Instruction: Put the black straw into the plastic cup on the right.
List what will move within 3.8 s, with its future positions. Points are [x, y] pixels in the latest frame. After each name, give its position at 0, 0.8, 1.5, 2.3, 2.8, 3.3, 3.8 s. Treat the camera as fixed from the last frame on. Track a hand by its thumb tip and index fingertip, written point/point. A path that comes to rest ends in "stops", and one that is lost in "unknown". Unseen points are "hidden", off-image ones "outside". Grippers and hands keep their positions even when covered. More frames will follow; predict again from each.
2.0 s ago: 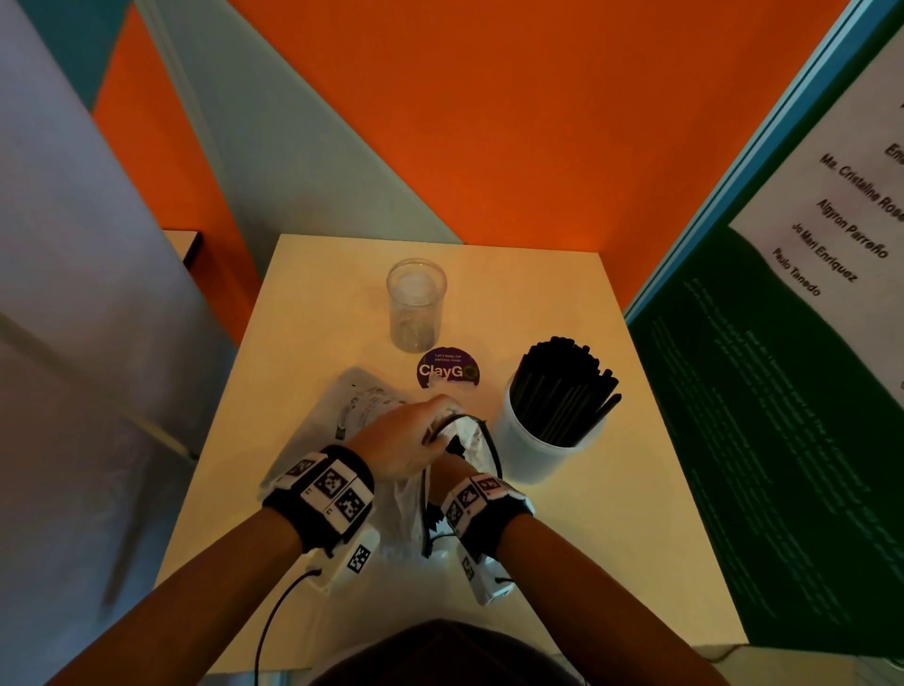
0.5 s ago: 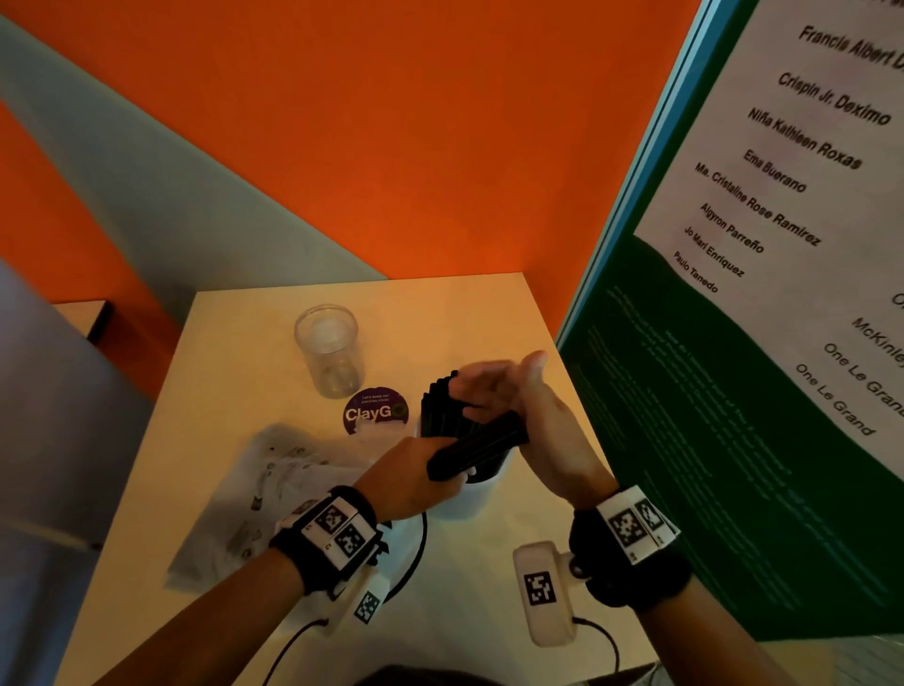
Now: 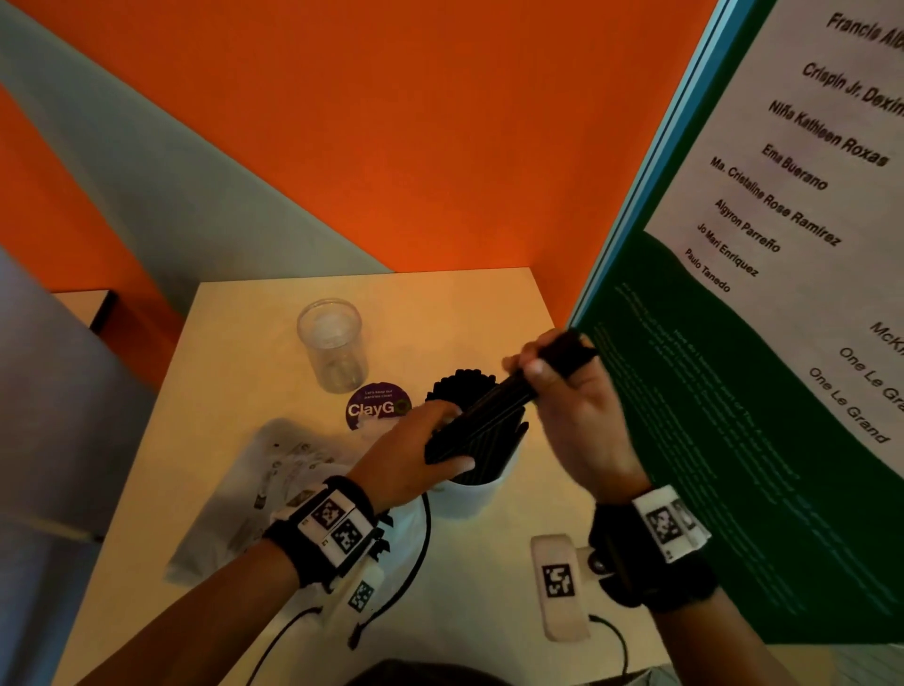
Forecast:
clear plastic zip bag: [290, 498] [290, 498] [276, 497] [227, 492] [234, 493] [254, 511] [257, 519]
small bundle of black straws: [508, 397] [516, 427] hidden hidden hidden hidden hidden
small bundle of black straws: hidden hidden hidden hidden hidden [380, 515] [453, 486]
left hand: [471, 456]/[463, 416] [440, 468]/[438, 464] [369, 479]/[375, 454] [344, 468]/[357, 453] [351, 470]/[363, 454] [376, 497]/[391, 459] [443, 502]/[445, 492]
right hand: [527, 364]/[534, 351] [501, 418]/[524, 378] [387, 540]/[382, 550] unknown

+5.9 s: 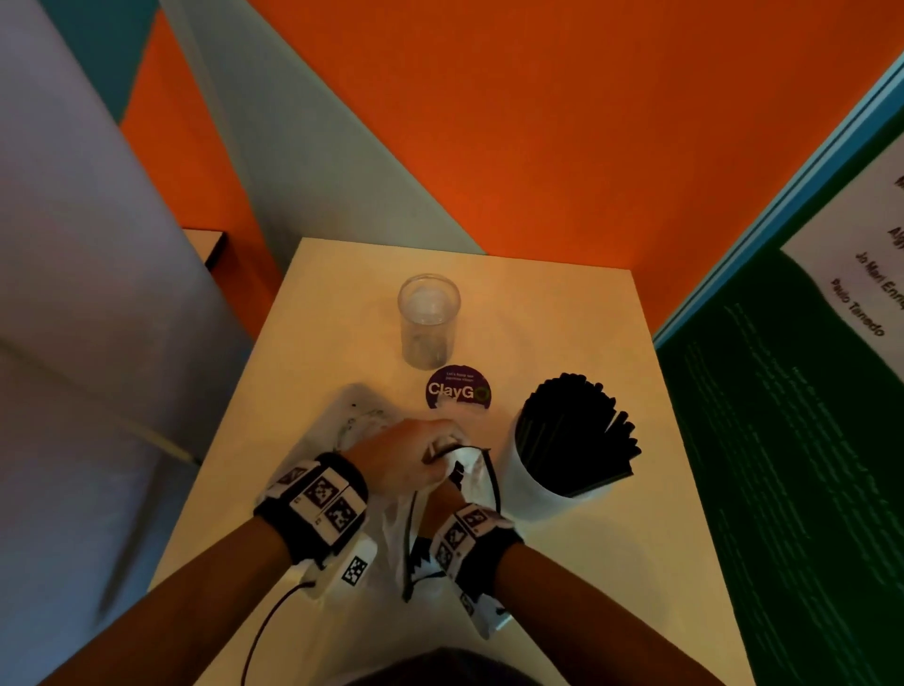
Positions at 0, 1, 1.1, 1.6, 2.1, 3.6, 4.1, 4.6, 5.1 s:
clear plastic zip bag: [367, 453] [362, 455] [363, 455] [354, 457] [354, 457] [354, 457] [354, 457] [354, 457] [383, 475]
small bundle of black straws: hidden hidden hidden [529, 514] [591, 501] hidden hidden hidden hidden
left hand: [449, 462]/[469, 442] [450, 467]/[467, 448] [459, 474]/[473, 449] [542, 538]/[554, 478] [585, 492]/[604, 499] [569, 485]/[576, 379] [570, 471]/[576, 378] [570, 459]/[574, 384] [511, 482]/[493, 406]
right hand: [425, 504]/[421, 493] [461, 496]/[462, 485] [437, 505]/[443, 509] [536, 541]/[543, 546] [618, 458]/[597, 433] [568, 475]/[604, 391] [566, 463]/[587, 392] [571, 455]/[590, 393] [608, 507]/[608, 494]

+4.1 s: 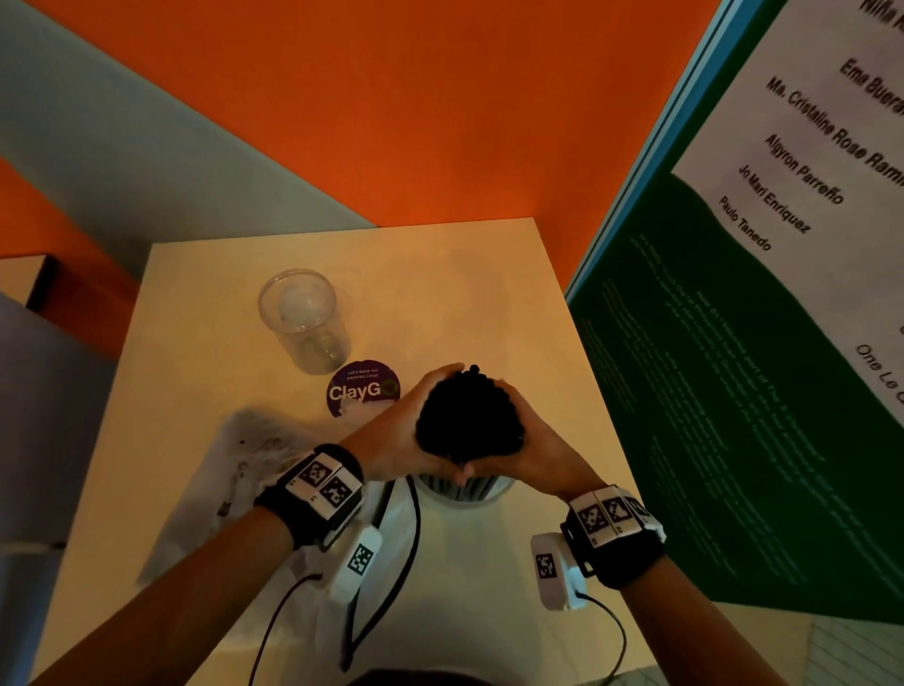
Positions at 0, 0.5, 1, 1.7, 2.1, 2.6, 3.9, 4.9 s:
clear plastic zip bag: [254, 488] [254, 488] [287, 507] [254, 519] [225, 542] [212, 554] [215, 570] [215, 570]
large bunch of black straws: [468, 420] [469, 423] [464, 438] stops
small bundle of black straws: hidden hidden hidden hidden hidden hidden [421, 509] [547, 442]
left hand: [467, 475]/[463, 367] [465, 461]/[463, 374] [401, 507]/[377, 418] [322, 532]/[333, 483] [299, 551]/[312, 496] [306, 548]/[323, 496] [432, 492]/[435, 503] [425, 483]/[430, 478]
right hand: [462, 467]/[476, 382] [466, 457]/[481, 380] [517, 498]/[520, 479] [328, 532]/[341, 504] [317, 546]/[329, 505] [319, 543]/[326, 507] [401, 472]/[384, 453] [536, 424]/[537, 401]

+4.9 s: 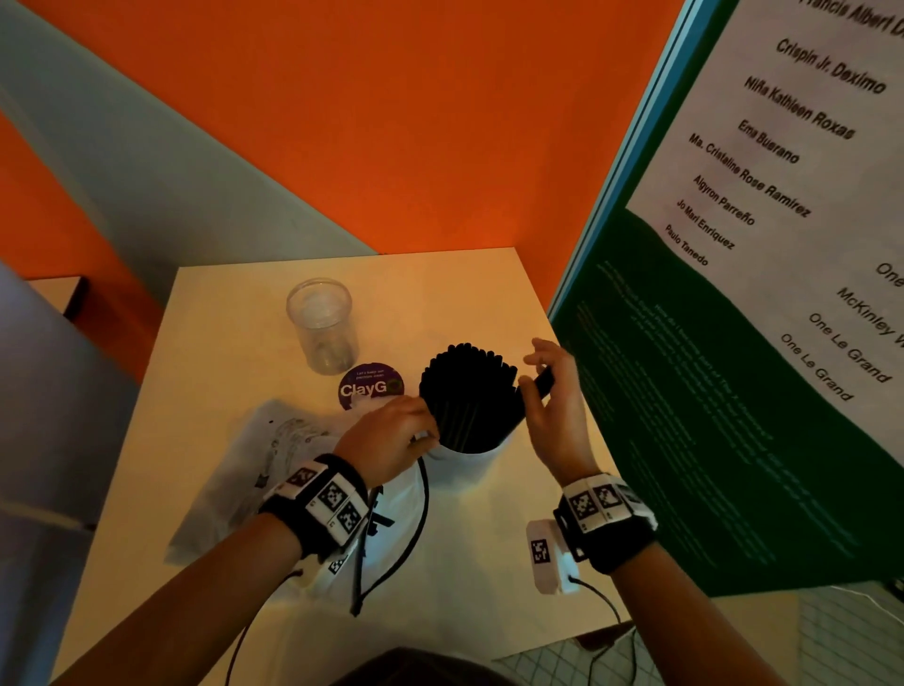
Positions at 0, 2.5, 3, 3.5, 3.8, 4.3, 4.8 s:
clear plastic zip bag: [282, 474] [257, 479] [271, 478] stops
small bundle of black straws: hidden hidden hidden [441, 484] [462, 437] [468, 397] [501, 350]
left hand: [435, 436]/[438, 434] [327, 457]/[338, 415] [347, 464]/[362, 423] [430, 496]/[443, 436] [425, 453]/[433, 454] [472, 419]/[477, 405] [459, 441]/[429, 352]
right hand: [525, 379]/[525, 359] [333, 496]/[339, 482] [350, 501]/[353, 508] [427, 502]/[442, 509] [476, 359]/[458, 381] [456, 389]/[456, 364] [485, 323]/[483, 310]

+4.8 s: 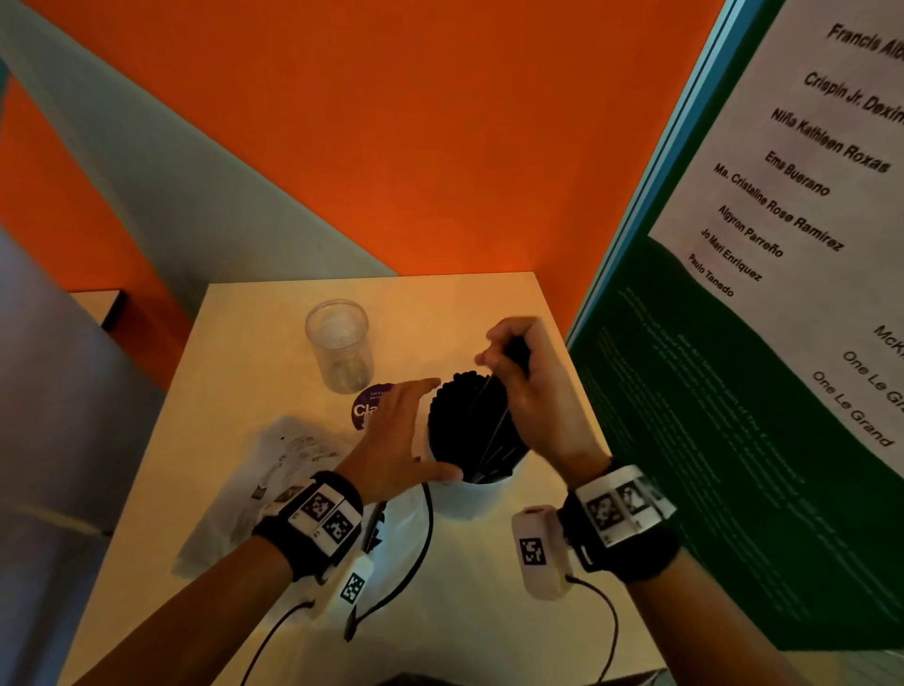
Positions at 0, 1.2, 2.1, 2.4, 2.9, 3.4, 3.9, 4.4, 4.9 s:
clear plastic zip bag: [282, 488] [282, 488] [282, 488] [282, 488] [302, 502] [269, 499] [249, 508] [261, 506] [276, 497]
left hand: [465, 471]/[439, 379] [474, 454]/[466, 369] [472, 440]/[467, 369] [446, 455]/[426, 373] [387, 514]/[398, 452] [327, 492]/[341, 454] [310, 496]/[326, 462] [329, 498]/[344, 463] [448, 493]/[459, 460]
right hand: [493, 354]/[491, 342] [481, 457]/[511, 383] [480, 441]/[506, 373] [496, 474]/[518, 408] [428, 558]/[425, 553] [335, 532]/[338, 497] [330, 542]/[339, 507] [346, 538]/[353, 540] [439, 493]/[452, 497]

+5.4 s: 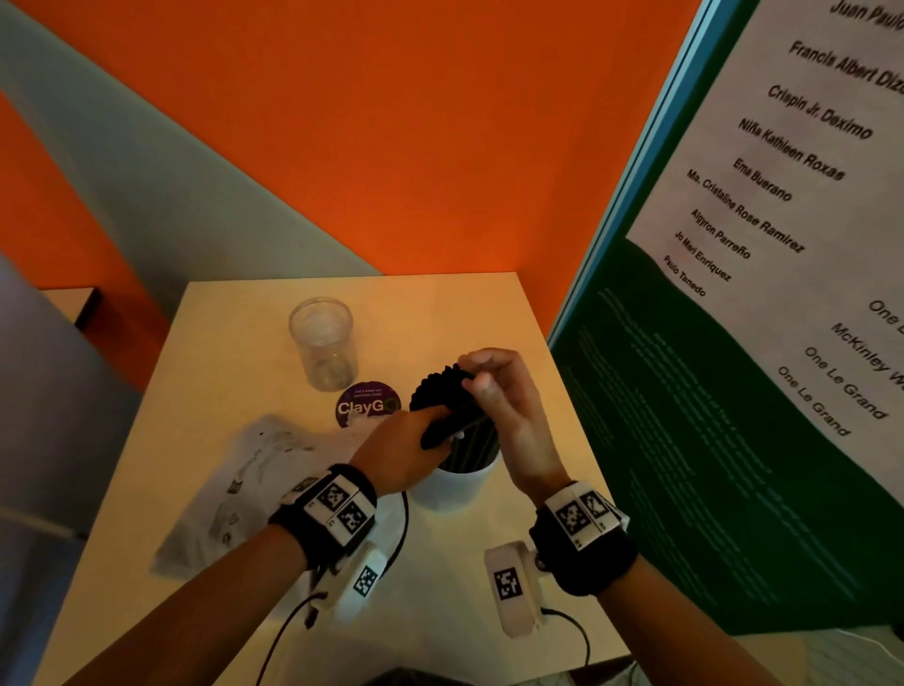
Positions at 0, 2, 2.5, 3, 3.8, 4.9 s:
small bundle of black straws: hidden hidden hidden [368, 526] [450, 453] [511, 412]
left hand: [449, 435]/[463, 426] [427, 463]/[417, 469] [427, 462]/[417, 469] [418, 456]/[428, 455] [452, 460]/[452, 469] [425, 470]/[432, 447]

